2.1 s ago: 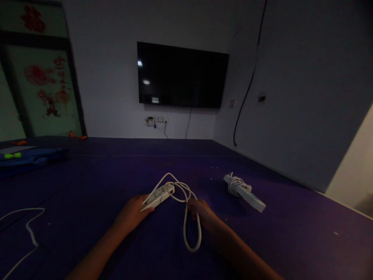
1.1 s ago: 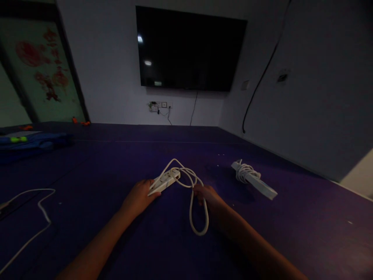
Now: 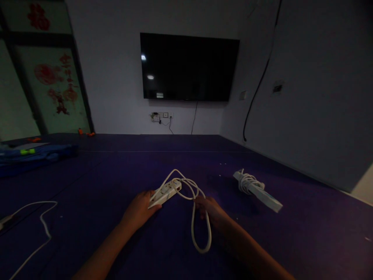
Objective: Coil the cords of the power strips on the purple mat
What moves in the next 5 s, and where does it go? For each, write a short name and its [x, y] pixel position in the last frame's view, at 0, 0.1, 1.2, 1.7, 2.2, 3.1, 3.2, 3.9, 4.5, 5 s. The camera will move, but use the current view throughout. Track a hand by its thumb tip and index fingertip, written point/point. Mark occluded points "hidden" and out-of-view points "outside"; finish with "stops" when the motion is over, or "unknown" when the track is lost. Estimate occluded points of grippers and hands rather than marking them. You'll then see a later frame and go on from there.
white Philips power strip with cord: [165, 192] [161, 187] [164, 190] [162, 190] [164, 190] [150, 200] [145, 204] [135, 214] [139, 216] [125, 215]
left hand: [158, 203]/[156, 193] [158, 202]/[156, 192] [158, 204]/[156, 191] [157, 203]/[155, 190] [159, 203]/[155, 189] [141, 182]/[139, 181] [139, 181]/[137, 180] [134, 174]/[136, 176] [157, 156]/[159, 163] [172, 161]/[171, 170]
right hand: [193, 197]/[194, 201] [193, 197]/[194, 201] [193, 196]/[194, 202] [192, 196]/[193, 201] [192, 196]/[195, 203] [190, 204]/[190, 205] [190, 208]/[189, 207] [188, 224]/[190, 228] [193, 221]/[188, 228] [190, 222]/[184, 225]

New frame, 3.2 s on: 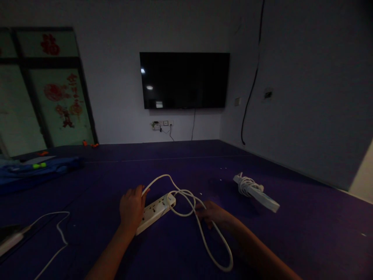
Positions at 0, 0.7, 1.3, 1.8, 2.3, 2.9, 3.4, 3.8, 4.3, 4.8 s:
white Philips power strip with cord: [153, 213] [144, 223] [147, 224] [134, 225] [131, 226] [136, 226] stops
left hand: [146, 191]/[144, 190] [142, 184]/[143, 186] [162, 166]/[163, 173] [176, 171]/[175, 179] [174, 183]/[163, 174] [171, 203]/[172, 202] [167, 198]/[169, 200] [166, 198]/[166, 202] stops
right hand: [195, 216]/[195, 215] [194, 231]/[196, 236] [198, 228]/[195, 236] [196, 230]/[190, 233] [187, 222]/[184, 217] [186, 215]/[185, 217] [248, 204]/[235, 205] [227, 180]/[221, 178] [192, 205]/[183, 197] [188, 203]/[186, 207]

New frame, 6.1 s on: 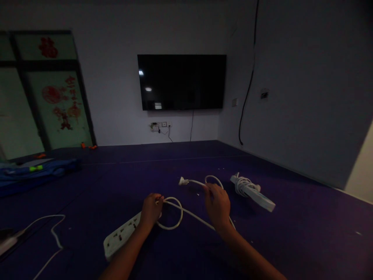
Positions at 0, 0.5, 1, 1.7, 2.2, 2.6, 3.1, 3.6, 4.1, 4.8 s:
white Philips power strip with cord: [129, 229] [128, 229] [128, 228] [133, 230] [137, 227] [137, 221] [137, 221] [134, 215] [126, 217] [128, 221]
left hand: [162, 197]/[162, 201] [155, 201]/[156, 199] [155, 201]/[158, 197] [161, 203]/[164, 200] [169, 216]/[174, 206] [165, 222]/[172, 215] [175, 217]/[173, 220] [169, 201]/[171, 204] [164, 199]/[165, 204] [178, 220]/[180, 223]
right hand: [205, 188]/[202, 188] [200, 193]/[199, 195] [190, 206]/[188, 205] [184, 199]/[181, 210] [190, 192]/[187, 201] unknown

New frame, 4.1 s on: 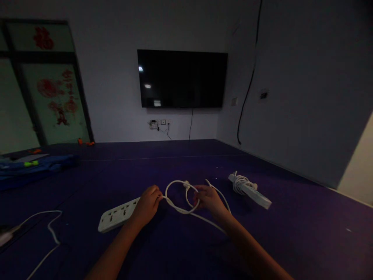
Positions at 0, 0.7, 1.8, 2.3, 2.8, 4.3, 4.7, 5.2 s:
left hand: [163, 196]/[163, 200] [176, 217]/[178, 219] [168, 202]/[173, 205] [180, 223]/[169, 220] [185, 222]/[190, 228] [159, 189]/[155, 198] [183, 210]/[186, 205] [174, 214]/[182, 212]
right hand: [194, 194]/[192, 189] [186, 197]/[183, 192] [193, 194]/[188, 186] [191, 198]/[182, 192] [188, 200]/[179, 191] [193, 198]/[191, 185] [191, 198]/[183, 190] [197, 194]/[191, 187]

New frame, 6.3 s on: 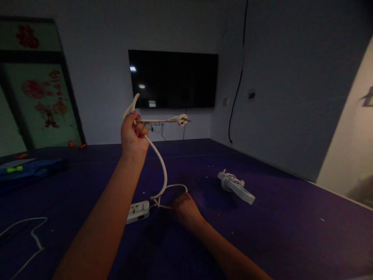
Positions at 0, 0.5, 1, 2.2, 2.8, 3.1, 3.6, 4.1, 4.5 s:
white Philips power strip with cord: [132, 213] [126, 209] [127, 207] [130, 208] [126, 207] [128, 207] [128, 207] [130, 208] [127, 207]
left hand: [136, 113]/[133, 118] [165, 145]/[163, 148] [159, 157]/[156, 160] [149, 152]/[157, 160] [158, 155]/[163, 158] [175, 159]/[181, 166] [190, 168]/[193, 180] [194, 172]/[196, 180] [170, 193]/[169, 188]
right hand: [177, 210]/[171, 211] [166, 221]/[159, 206] [168, 201]/[161, 211] [203, 187]/[202, 182] [208, 188]/[205, 181] [209, 184]/[206, 181] [189, 187]/[188, 179] [193, 186]/[190, 177] [201, 183]/[197, 180]

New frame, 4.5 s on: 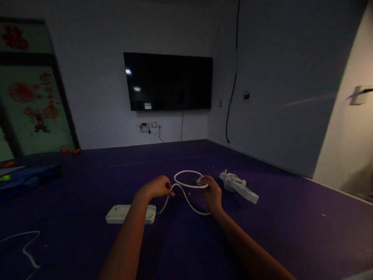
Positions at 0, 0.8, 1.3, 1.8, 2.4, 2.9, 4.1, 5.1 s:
white Philips power strip with cord: [128, 214] [133, 214] [128, 207] [153, 161] [110, 148] [94, 148] [121, 151] [104, 154]
left hand: [173, 196]/[172, 192] [144, 189]/[140, 187] [139, 191]/[137, 184] [152, 171]/[148, 164] [116, 144]/[115, 148] [100, 143]/[101, 145] [128, 147]/[127, 152] [110, 149]/[107, 154]
right hand: [204, 185]/[199, 182] [192, 184]/[184, 179] [147, 209]/[142, 198] [162, 156]/[165, 145] [160, 206]/[152, 188] [150, 200]/[149, 200] [188, 158]/[187, 159] [191, 202]/[191, 199]

